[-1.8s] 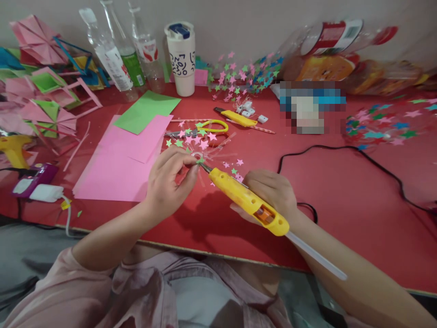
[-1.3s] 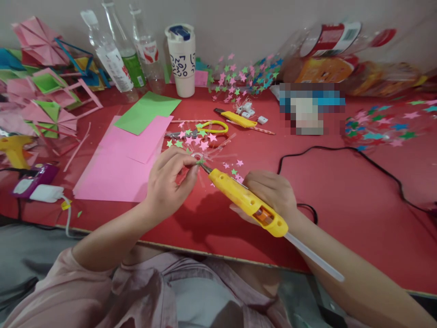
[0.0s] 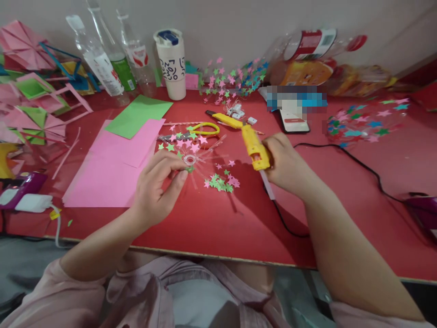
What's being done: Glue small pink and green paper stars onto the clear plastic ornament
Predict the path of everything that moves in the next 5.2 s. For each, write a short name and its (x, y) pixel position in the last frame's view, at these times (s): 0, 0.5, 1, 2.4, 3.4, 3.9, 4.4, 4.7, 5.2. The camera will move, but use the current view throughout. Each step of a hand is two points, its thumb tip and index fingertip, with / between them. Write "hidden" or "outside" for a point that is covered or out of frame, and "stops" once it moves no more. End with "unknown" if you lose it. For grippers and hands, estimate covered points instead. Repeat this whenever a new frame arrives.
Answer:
yellow hot glue gun: (255, 149) (247, 156) stops
small green paper star: (190, 169) (189, 178) (192, 183) (202, 165) (200, 167) (202, 178) (200, 177) stops
left hand: (183, 170)/(187, 173) (181, 174)/(183, 184) (183, 177)/(186, 184) (194, 165)/(200, 160) (194, 168)/(198, 166) (194, 177)/(199, 178) (195, 175)/(196, 177) stops
right hand: (257, 161)/(255, 153) (232, 171)/(226, 171) (203, 184)/(198, 191) (206, 164)/(205, 165) (207, 163)/(205, 167) (207, 173)/(203, 177) (201, 174)/(202, 180) stops

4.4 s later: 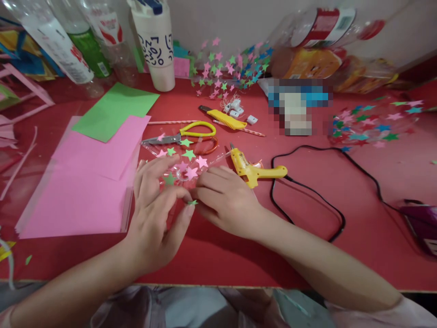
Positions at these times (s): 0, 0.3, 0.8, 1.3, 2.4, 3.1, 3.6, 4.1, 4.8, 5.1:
clear plastic ornament with pink and green stars: (182, 171) (181, 172) (181, 171) (182, 171) (180, 173) (181, 173) (181, 173) (171, 168) (173, 174) (178, 178)
small green paper star: (193, 202) (192, 198) (193, 198) (192, 195) (192, 196) (192, 188) (194, 189) (170, 183) (167, 185) hidden
left hand: (187, 200)/(188, 202) (185, 197)/(187, 202) (186, 197)/(187, 201) (184, 195)/(188, 197) (172, 180)/(171, 160) (169, 180)/(172, 166) (151, 170)/(154, 151) (135, 152)/(140, 137) (136, 161)/(134, 141) (169, 197)/(168, 198)
right hand: (195, 195)/(196, 201) (193, 196)/(198, 204) (195, 194)/(198, 204) (193, 194)/(196, 203) (193, 194)/(196, 199) (223, 181)/(207, 181) (211, 186)/(208, 186) (196, 189)/(191, 191) (236, 172)/(231, 172) (236, 188)/(236, 190)

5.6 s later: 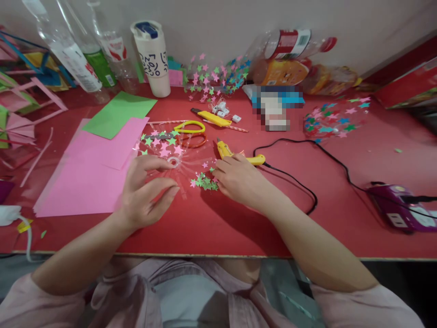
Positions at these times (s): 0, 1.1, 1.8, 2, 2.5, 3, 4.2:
yellow hot glue gun: (231, 154) (231, 154) (231, 154) (231, 154) (231, 154) (232, 159) (240, 206)
small green paper star: hidden hidden (215, 186) (216, 187) (207, 200) (200, 196) (182, 164)
left hand: (174, 185)/(177, 186) (176, 184)/(178, 185) (214, 196)/(212, 197) (215, 201)/(214, 203) (203, 200)/(207, 205) (193, 194)/(197, 204) (177, 169)/(180, 175)
right hand: (218, 178)/(217, 178) (214, 181)/(214, 184) (219, 194)/(220, 200) (223, 201)/(218, 203) (210, 202)/(211, 205) (247, 162)/(238, 156) (223, 204)/(227, 201)

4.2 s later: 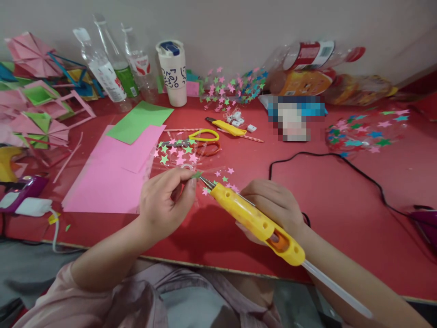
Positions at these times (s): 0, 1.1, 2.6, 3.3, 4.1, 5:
yellow hot glue gun: (255, 221) (251, 220) (244, 166) (239, 159) stops
small green paper star: (197, 174) (199, 173) (207, 182) (203, 184) stops
left hand: (192, 179)/(195, 184) (192, 179)/(195, 186) (199, 185)/(202, 196) (188, 180)/(190, 187) (191, 180)/(194, 172) (193, 182)/(195, 177)
right hand: (237, 217)/(240, 214) (240, 205)/(251, 220) (258, 166)/(247, 157) (220, 190)/(217, 199) (207, 177)/(208, 184) (205, 176)/(204, 183)

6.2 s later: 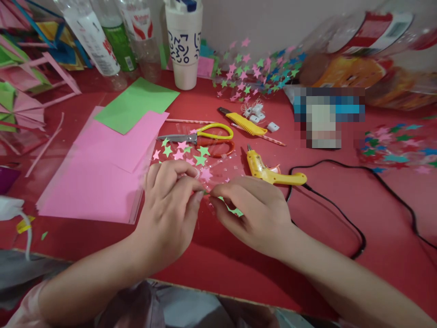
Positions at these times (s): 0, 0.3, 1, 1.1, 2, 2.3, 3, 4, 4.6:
clear plastic ornament with pink and green stars: (192, 168) (192, 167) (192, 168) (192, 170) (189, 179) (187, 178) (184, 165) (183, 165) (181, 171)
small green paper star: (207, 192) (206, 193) hidden hidden (191, 191) (191, 190) (189, 174) (163, 165) hidden
left hand: (194, 192)/(200, 193) (198, 193)/(201, 192) (197, 186)/(198, 188) (196, 186)/(198, 185) (178, 166)/(185, 170) (162, 156)/(161, 135) (150, 171)/(144, 151) (157, 137)/(154, 130) (160, 176)/(154, 163)
right hand: (216, 194)/(213, 199) (215, 195)/(215, 200) (217, 194)/(213, 196) (218, 193)/(214, 195) (237, 172)/(232, 178) (235, 173)/(219, 159) (211, 186)/(205, 173) (201, 183)/(194, 177) (201, 175)/(199, 174)

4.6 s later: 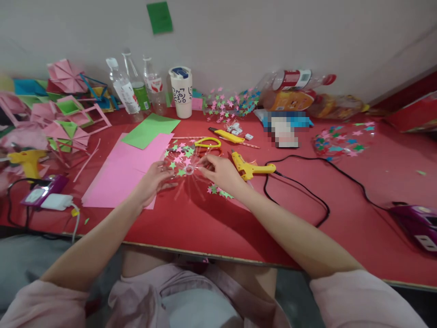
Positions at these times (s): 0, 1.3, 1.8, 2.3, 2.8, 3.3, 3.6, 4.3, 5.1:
clear plastic ornament with pink and green stars: (187, 167) (199, 161) (204, 156) (203, 162) stops
left hand: (173, 170)/(168, 163) (178, 151)/(174, 142) (211, 166)/(208, 172) (213, 180)/(211, 185) (213, 179)/(211, 186) (214, 180)/(211, 187) (215, 180)/(212, 188) (221, 188)/(219, 195) (218, 186)/(219, 193)
right hand: (200, 168)/(199, 168) (219, 165)/(217, 162) (239, 179)/(238, 184) (233, 191)/(234, 192) (230, 196)/(232, 198) (223, 197)/(226, 197) (227, 194)/(230, 199) (233, 187)/(229, 189) (239, 180)/(234, 181)

